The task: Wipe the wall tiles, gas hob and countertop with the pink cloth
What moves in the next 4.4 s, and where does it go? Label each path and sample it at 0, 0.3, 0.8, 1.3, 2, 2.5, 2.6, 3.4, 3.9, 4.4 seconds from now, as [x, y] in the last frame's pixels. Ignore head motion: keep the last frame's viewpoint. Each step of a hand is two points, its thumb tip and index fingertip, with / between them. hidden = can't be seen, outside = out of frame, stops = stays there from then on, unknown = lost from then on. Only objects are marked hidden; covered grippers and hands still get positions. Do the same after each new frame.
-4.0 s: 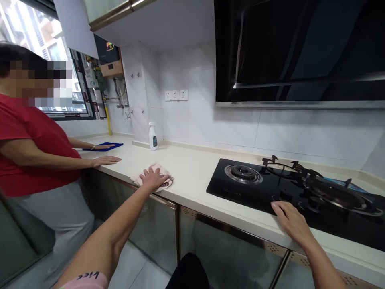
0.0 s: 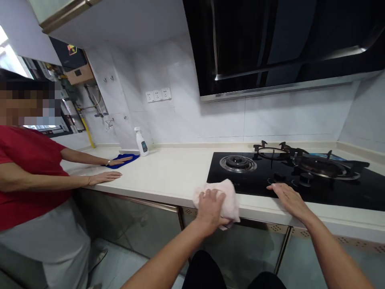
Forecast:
pink cloth with purple band: [219, 202] [240, 207] [233, 206] [216, 199] [264, 209] [305, 218] [275, 217] [270, 210] [379, 229] [217, 204]
left hand: [229, 222]/[224, 195] [263, 229]/[255, 200] [209, 189]/[212, 182] [204, 183]/[203, 183] stops
right hand: [274, 186]/[267, 190] [282, 186]/[276, 185] [235, 210]/[241, 198] [209, 209]/[210, 193] unknown

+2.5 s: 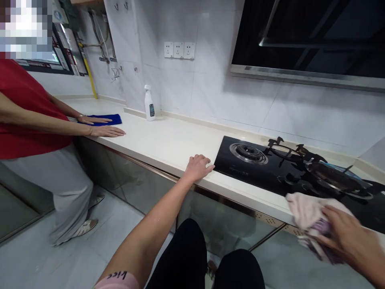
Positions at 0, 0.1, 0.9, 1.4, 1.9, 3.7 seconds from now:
pink cloth with purple band: [318, 223] [286, 215] [274, 206] [378, 247] [231, 188] [227, 172]
left hand: [213, 166]/[210, 164] [213, 166]/[210, 164] [210, 165]/[209, 164] [210, 165]/[209, 163] [210, 165]/[209, 164] [193, 159]/[195, 141]
right hand: [305, 224]/[304, 210] [282, 214]/[282, 200] [281, 215]/[279, 196] [366, 248]/[369, 232] [232, 188]/[231, 178] unknown

